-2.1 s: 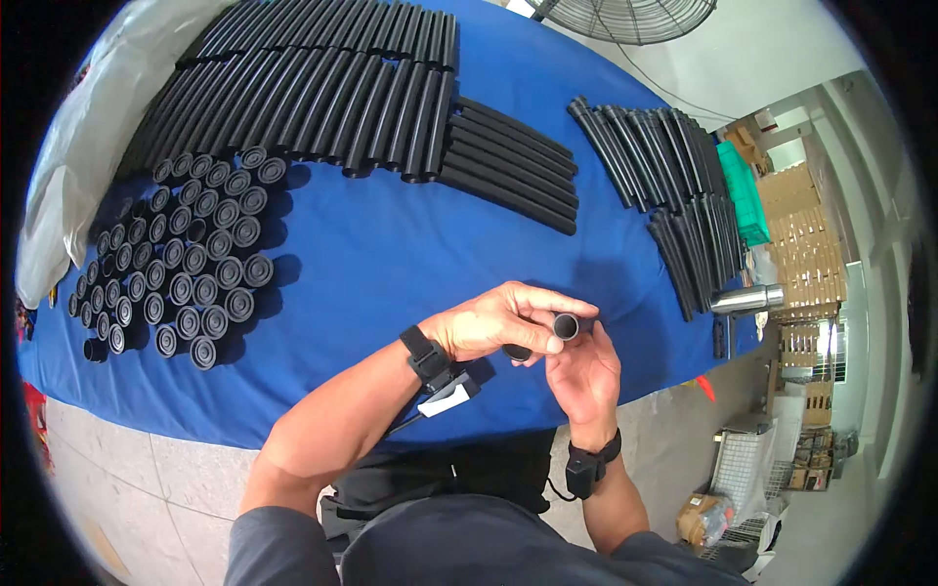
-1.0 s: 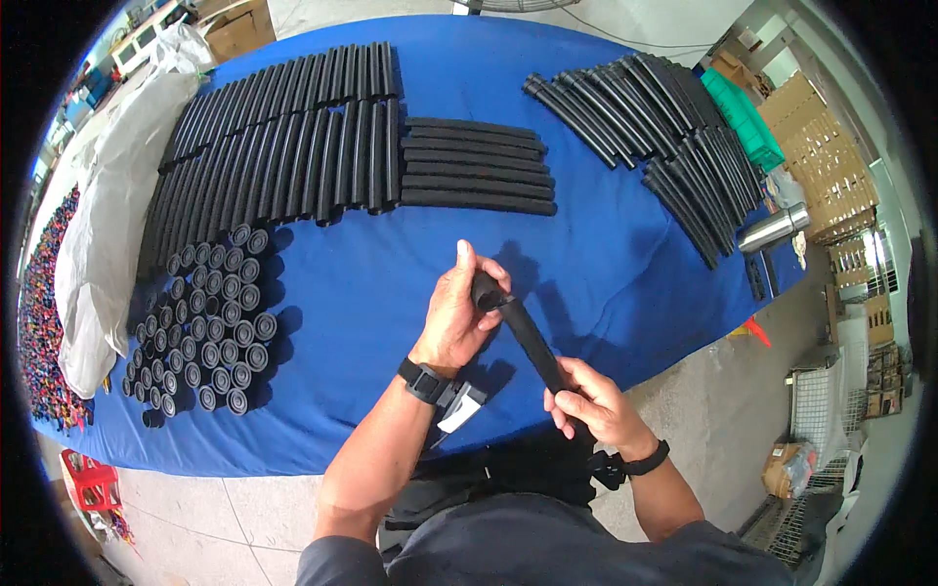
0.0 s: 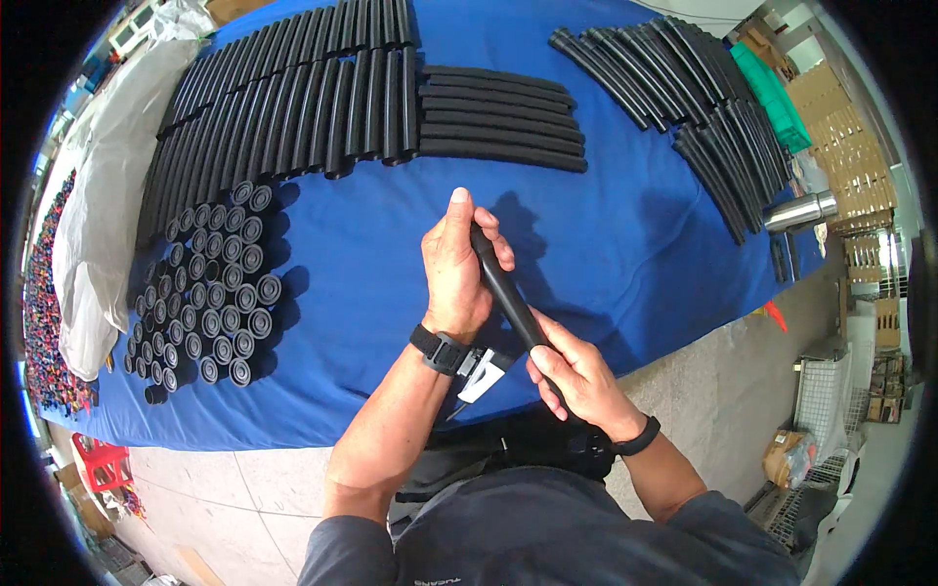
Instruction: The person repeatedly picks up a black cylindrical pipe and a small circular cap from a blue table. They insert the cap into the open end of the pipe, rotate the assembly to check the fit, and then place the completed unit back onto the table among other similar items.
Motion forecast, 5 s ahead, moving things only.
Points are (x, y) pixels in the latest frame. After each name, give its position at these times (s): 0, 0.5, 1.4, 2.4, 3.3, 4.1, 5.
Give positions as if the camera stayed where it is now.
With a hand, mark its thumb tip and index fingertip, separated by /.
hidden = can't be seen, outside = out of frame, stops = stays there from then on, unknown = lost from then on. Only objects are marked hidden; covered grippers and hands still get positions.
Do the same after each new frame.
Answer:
black cylindrical pipe: (522, 316) (522, 308) (517, 316) (529, 329) (531, 321) (504, 316) (548, 327)
small black circular cap: (478, 234) (482, 233) (458, 235) (475, 235) (480, 232) (459, 248) (486, 233)
left hand: (457, 192)/(488, 224) (444, 191)/(495, 214) (426, 188)/(466, 215) (460, 182)/(488, 209) (464, 180)/(491, 197) (466, 193)/(478, 205) (523, 241)/(508, 241)
right hand: (537, 350)/(525, 308) (534, 352)/(540, 303) (537, 377)/(534, 331) (548, 379)/(535, 370) (570, 364)/(543, 356) (537, 379)/(508, 368) (579, 365)/(558, 359)

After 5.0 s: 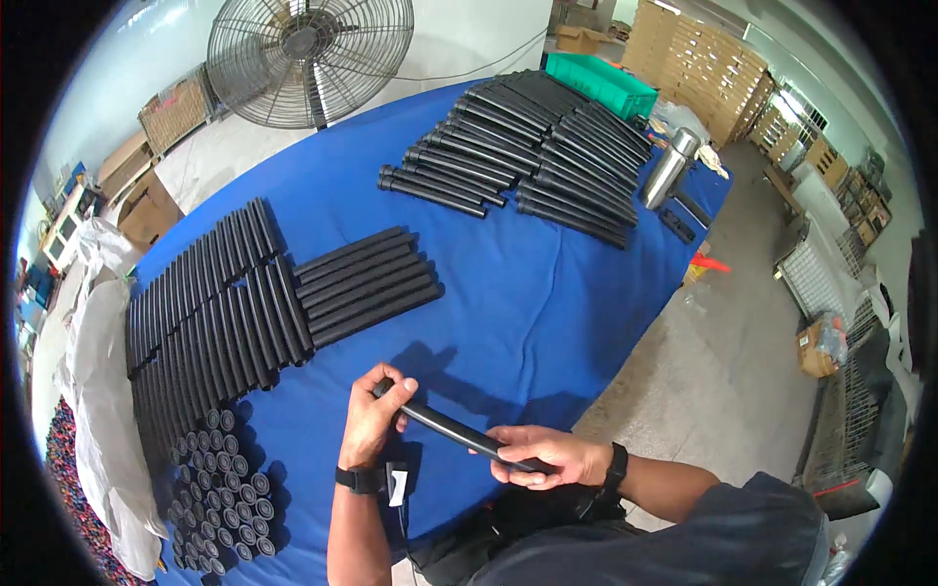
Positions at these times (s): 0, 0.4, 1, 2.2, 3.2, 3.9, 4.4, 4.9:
black cylindrical pipe: (462, 434) (440, 432) (445, 431) (442, 440) (439, 437) (450, 439) stops
small black circular cap: (383, 388) (365, 393) (371, 390) (367, 393) (365, 392) (375, 403) (370, 406) (364, 408)
left hand: (411, 381)/(403, 385) (391, 381)/(385, 385) (399, 384)/(392, 380) (399, 387)/(394, 379) (397, 383)/(389, 386) (418, 401)/(411, 398) (417, 395)/(413, 398) (411, 396)/(409, 398)
right hand: (500, 450)/(486, 451) (484, 453)/(473, 437) (488, 454)/(477, 465) (493, 441)/(479, 464) (487, 445)/(475, 467) (507, 456)/(497, 456) stops

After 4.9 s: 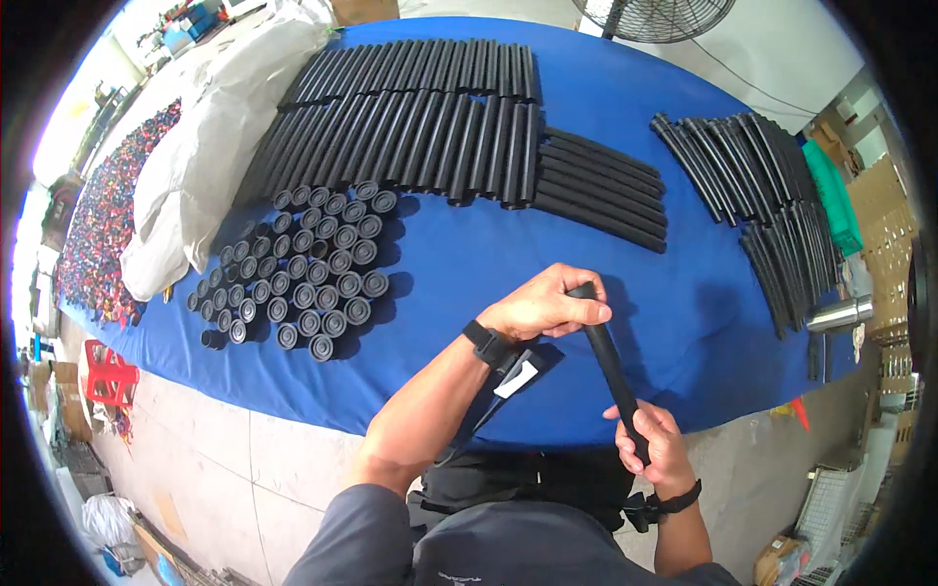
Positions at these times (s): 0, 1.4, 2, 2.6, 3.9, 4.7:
black cylindrical pipe: (617, 378) (620, 384) (614, 366) (749, 282) (757, 286) (757, 286)
small black circular cap: (583, 294) (583, 297) (575, 301) (735, 244) stops
black cylindrical pipe: (602, 223) (602, 223) (602, 223) (602, 223) (582, 243) (631, 324)
left hand: (608, 315)/(597, 314) (612, 318)/(598, 315) (602, 321)/(592, 310) (593, 304)/(598, 289) (585, 282)/(581, 297) (374, 208)/(368, 189)
right hand: (641, 408)/(609, 415) (639, 411)/(614, 419) (625, 404)/(635, 389) (756, 315)/(767, 308) (619, 273)/(622, 245) (636, 348)/(622, 322)

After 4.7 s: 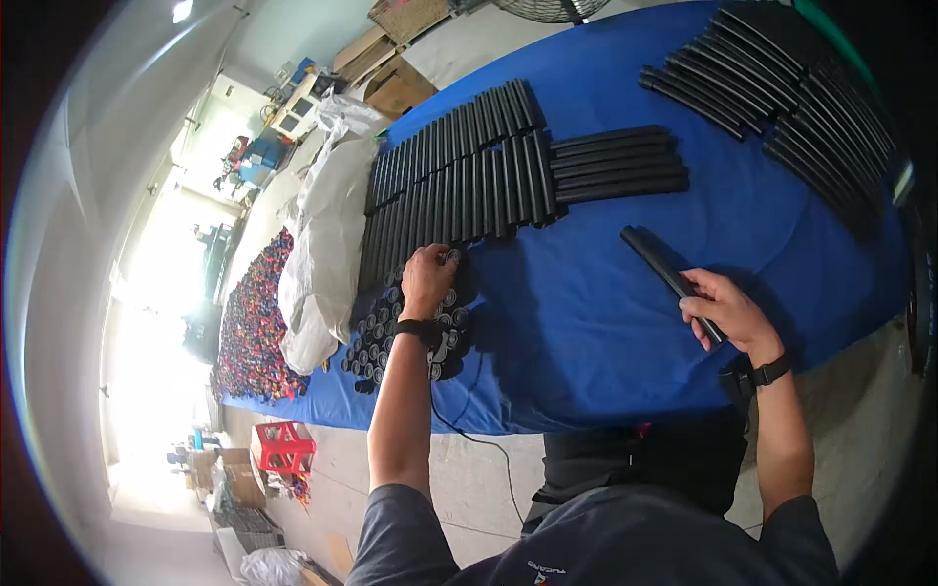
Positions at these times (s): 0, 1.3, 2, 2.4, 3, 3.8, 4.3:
black cylindrical pipe: (674, 283) (672, 284) (666, 302) (659, 301) (680, 286) (672, 293) (681, 306)
small black circular cap: (447, 256) (629, 301) (618, 322) (618, 321) (633, 320) (622, 322) (605, 254)
left hand: (451, 263)/(444, 251) (636, 278)/(662, 249) (630, 314)/(668, 280) (629, 303)/(664, 279) (652, 304)/(677, 266) (634, 303)/(669, 274) (584, 231)/(612, 232)
right hand: (681, 304)/(672, 284) (698, 332)/(697, 293) (694, 325)/(702, 299) (684, 327)/(687, 297) (734, 274)/(715, 279) (701, 321)/(709, 291) (701, 326)/(697, 331)

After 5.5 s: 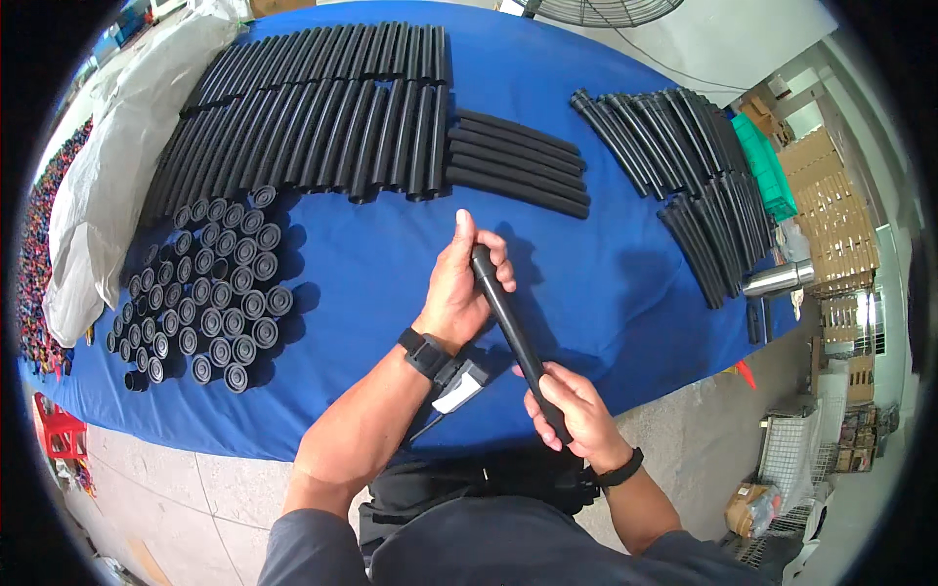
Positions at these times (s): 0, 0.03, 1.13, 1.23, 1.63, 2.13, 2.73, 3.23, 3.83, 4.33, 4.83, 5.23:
black cylindrical pipe: (522, 346) (521, 346) (524, 347) (524, 348) (511, 337) (517, 338) (550, 359) (553, 359) (552, 362) (555, 367) (549, 363) (547, 375)
small black circular cap: (481, 256) (480, 257) (481, 271) (480, 270) (472, 265) (479, 264) (516, 276) (513, 271) (517, 285) (517, 285) (515, 290) (504, 288)
left hand: (454, 210)/(500, 235) (454, 212)/(497, 239) (449, 205)/(493, 237) (454, 206)/(489, 242) (448, 210)/(478, 244) (457, 206)/(493, 243) (549, 293)/(539, 290) (546, 283)/(534, 285) (549, 306)/(525, 302) (550, 311)/(531, 306) (547, 314)/(532, 310) (530, 311)/(518, 305)
right hand: (546, 375)/(518, 373) (546, 375)/(518, 373) (546, 390)/(545, 360) (543, 393)/(536, 363) (525, 392)/(530, 357) (534, 391)/(535, 362) (577, 396)/(556, 394) (591, 386)/(552, 401) (566, 412)/(565, 388) (586, 406)/(559, 411) (573, 409)/(553, 411) (576, 407)/(542, 417)

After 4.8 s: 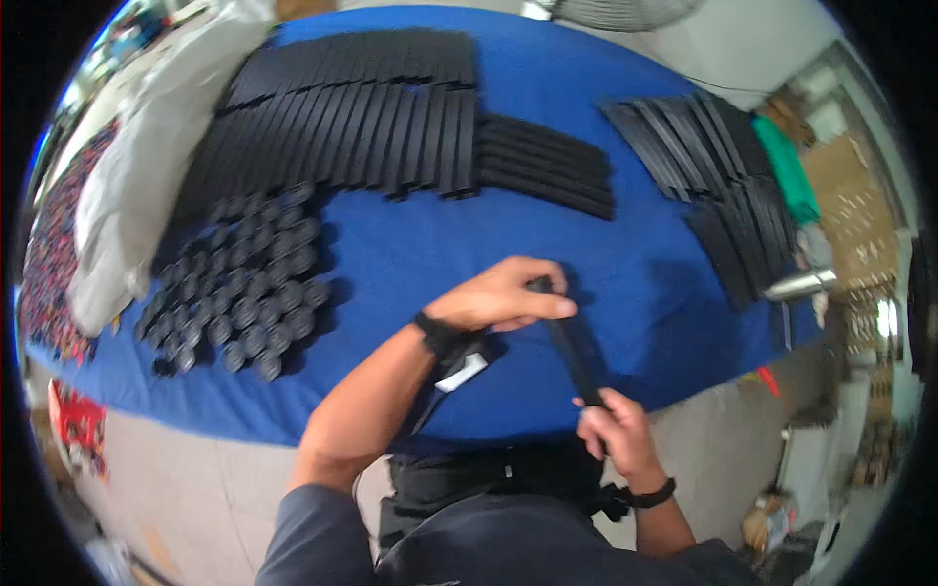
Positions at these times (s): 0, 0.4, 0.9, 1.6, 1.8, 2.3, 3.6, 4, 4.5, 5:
black cylindrical pipe: (573, 359) (570, 370) (569, 368) (577, 380) (574, 374) (576, 386) (569, 363) (573, 354) (578, 363) (570, 371)
left hand: (571, 310)/(557, 307) (555, 308)/(544, 302) (548, 306)/(540, 300) (559, 324)/(546, 309) (557, 321)/(545, 307) (557, 317)/(547, 309) (553, 309)/(545, 298) (552, 299)/(539, 288) (558, 311)/(548, 294) (555, 318)/(546, 302)
right hand: (595, 406)/(576, 407) (598, 404)/(565, 413) (599, 404)/(563, 412) (610, 404)/(568, 420) (599, 401)/(566, 416) (598, 416)/(567, 419) (603, 393)/(574, 402) (605, 397)/(621, 343) (603, 395)/(576, 397) (596, 397)/(573, 410)

